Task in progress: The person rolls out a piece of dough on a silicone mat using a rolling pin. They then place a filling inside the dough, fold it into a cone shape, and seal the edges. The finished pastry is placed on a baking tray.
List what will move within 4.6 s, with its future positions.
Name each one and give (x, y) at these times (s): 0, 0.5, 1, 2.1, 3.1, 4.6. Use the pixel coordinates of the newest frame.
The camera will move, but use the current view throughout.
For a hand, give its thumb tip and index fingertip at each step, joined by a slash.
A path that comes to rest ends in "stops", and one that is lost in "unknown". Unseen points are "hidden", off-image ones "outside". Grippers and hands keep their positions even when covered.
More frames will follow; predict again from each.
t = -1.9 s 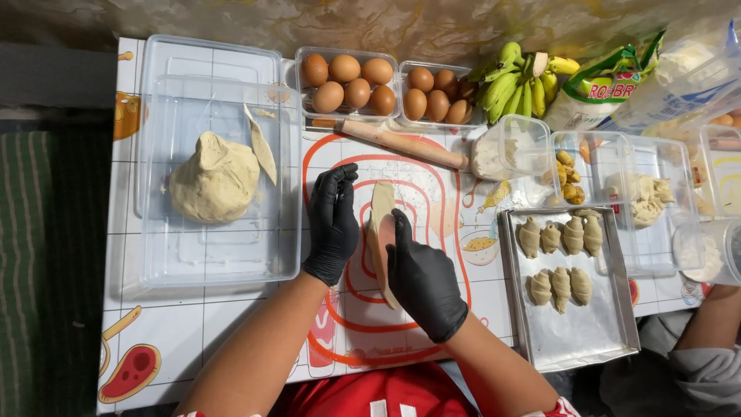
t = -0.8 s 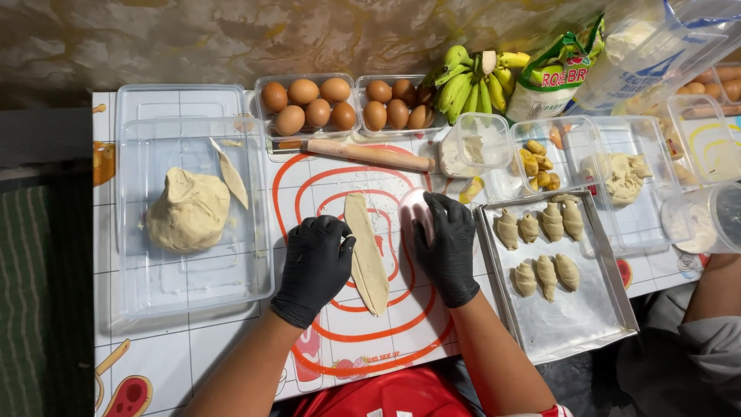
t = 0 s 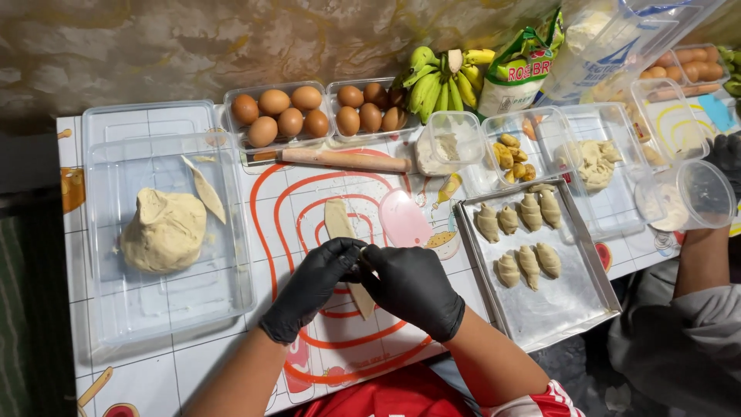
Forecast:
pink dough scraper: (404, 219) (404, 219) (404, 219) (417, 207) hidden (424, 216)
thin dough trimming: (361, 255) (300, 225) (229, 191) stops
wooden rolling pin: (345, 160) (345, 160) (345, 160) (345, 160) (346, 161) (355, 260)
left hand: (359, 247)/(370, 247) (368, 270)/(376, 276) (236, 205)/(217, 183) (387, 310)/(377, 259) (377, 316)/(381, 289) (337, 254)/(320, 217)
right hand: (363, 269)/(373, 263) (377, 288)/(384, 281) (399, 244)/(398, 229) (427, 221)/(438, 189) (381, 178)/(370, 150) (368, 240)/(361, 201)

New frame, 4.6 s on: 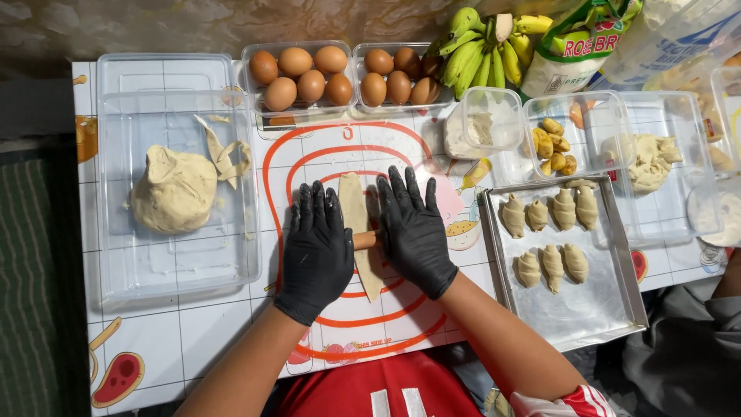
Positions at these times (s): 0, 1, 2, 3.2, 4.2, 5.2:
wooden rolling pin: (365, 240) (370, 287) (369, 294) (361, 231) (358, 203) (355, 169)
left hand: (346, 233)/(332, 192) (352, 339)/(357, 281) (337, 308)/(349, 283) (361, 232)/(329, 180) (342, 160)/(324, 127) (338, 177)/(320, 135)
right hand: (381, 221)/(377, 180) (408, 323)/(391, 281) (403, 291)/(391, 277) (361, 216)/(378, 168) (366, 137)/(366, 112) (363, 177)/(361, 142)

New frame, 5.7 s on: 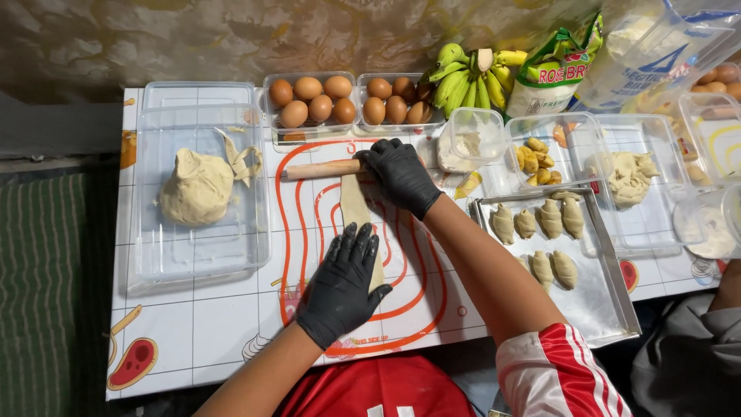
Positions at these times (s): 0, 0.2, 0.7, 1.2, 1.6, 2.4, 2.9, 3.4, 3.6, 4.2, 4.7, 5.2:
long flat dough strip: (357, 218) (357, 218) (357, 218) (357, 218) (357, 218) (357, 218) (357, 218) (357, 218) (357, 218) (357, 218) (373, 233) (376, 217)
wooden rolling pin: (346, 168) (348, 166) (359, 187) (357, 218) (359, 243) (357, 273) (360, 293) (364, 328) (367, 336) (412, 182) (424, 188) (424, 188)
left hand: (390, 288)/(373, 240) (388, 320)/(381, 266) (358, 208)/(359, 183) (348, 194)/(319, 160) (368, 283)/(341, 222) (356, 208)/(348, 182) (362, 242)/(335, 202) (362, 322)/(336, 263) (344, 288)/(341, 245) (357, 196)/(350, 169) (351, 186)/(347, 177) (347, 188)/(344, 182)
right hand: (365, 171)/(364, 163) (363, 182)/(368, 152) (362, 179)/(363, 168) (358, 195)/(368, 154) (361, 267)/(373, 212) (362, 213)/(374, 176) (367, 256)/(377, 216) (382, 348)/(374, 312) (400, 326)/(380, 312) (421, 206)/(426, 184) (370, 173)/(365, 154) (366, 176)/(361, 157)

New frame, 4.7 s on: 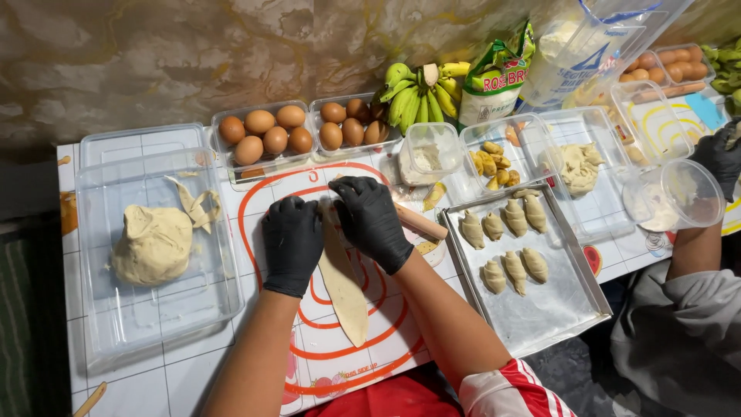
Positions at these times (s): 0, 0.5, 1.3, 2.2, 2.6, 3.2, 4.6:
long flat dough strip: (343, 278) (343, 272) (343, 280) (342, 286) (340, 287) (340, 305) (374, 262)
left hand: (319, 216)/(313, 207) (315, 218)/(311, 213) (318, 219)/(319, 220) (347, 257)/(340, 281) (333, 249)/(348, 261) (313, 227)/(333, 221) (371, 287)/(386, 295)
right hand: (335, 203)/(328, 184) (332, 205)/(324, 188) (324, 238)/(321, 224) (336, 231)/(329, 225) (357, 261)/(327, 240) (335, 290)/(330, 310) (400, 216)/(365, 217)

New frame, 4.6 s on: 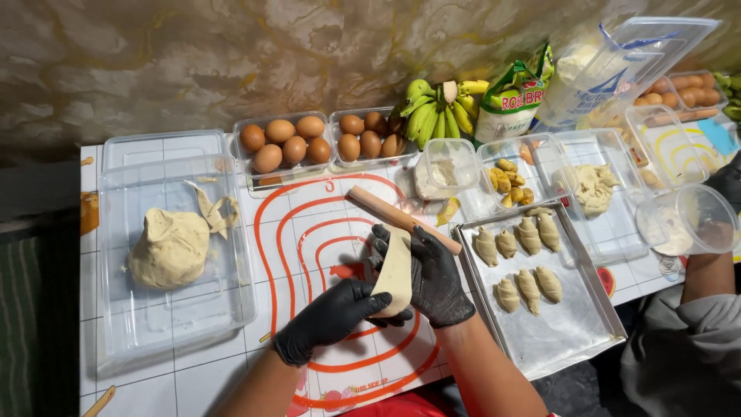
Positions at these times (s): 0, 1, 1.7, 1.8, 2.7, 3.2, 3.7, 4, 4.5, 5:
long flat dough strip: (395, 275) (381, 284) (366, 291) (368, 291) (366, 282) stops
yellow banana piece: hidden hidden hidden hidden hidden hidden (420, 212) (344, 217) (320, 216) (309, 210)
left hand: (388, 299)/(401, 307) (338, 263)/(375, 260) (346, 244)/(361, 231) (354, 241)/(365, 227) (323, 233)/(332, 216) (328, 233)/(336, 213) (319, 227)/(327, 213) (317, 221)/(324, 211) (318, 216)/(316, 208) (302, 213)/(301, 206)
right hand: (417, 229)/(382, 229) (388, 284)/(368, 260) (356, 285)/(342, 283) (363, 285)/(352, 281) (504, 194)/(514, 195) (494, 195)/(498, 191) (426, 219)/(410, 204) (345, 222)/(336, 207) (334, 220)/(331, 196) (339, 237)/(343, 229)

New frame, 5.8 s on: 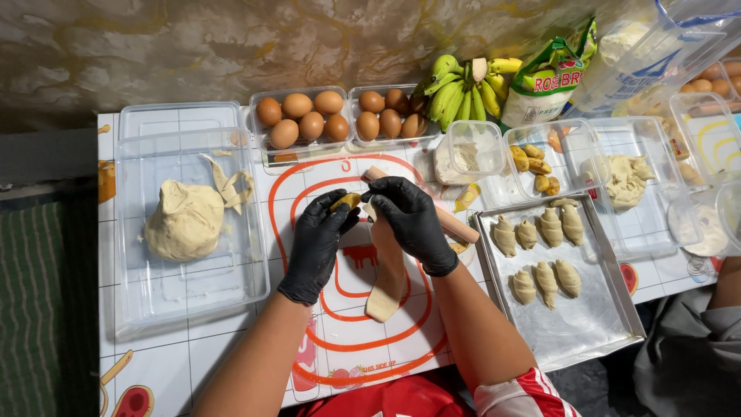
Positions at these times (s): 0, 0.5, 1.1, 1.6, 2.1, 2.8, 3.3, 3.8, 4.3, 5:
yellow banana piece: (346, 202) (349, 211) (352, 203) (354, 210) (357, 211) (357, 210) (356, 215) (351, 215) hidden hidden
left hand: (347, 205)/(344, 192) (359, 209)/(355, 197) (348, 203)/(348, 194) (348, 205)/(352, 195) (348, 201)/(360, 202) (356, 227)/(357, 193) (361, 226)/(360, 198) (360, 220)/(357, 200) (363, 211)/(364, 204) (359, 209)/(368, 203)
right hand: (372, 198)/(371, 185) (362, 198)/(358, 188) (351, 207)/(350, 191) (349, 217)/(345, 188) (349, 215)/(348, 191) (354, 210)/(360, 194) (349, 207)/(360, 193) (353, 216)/(362, 199) (352, 213)/(357, 199) (361, 205)/(363, 199)

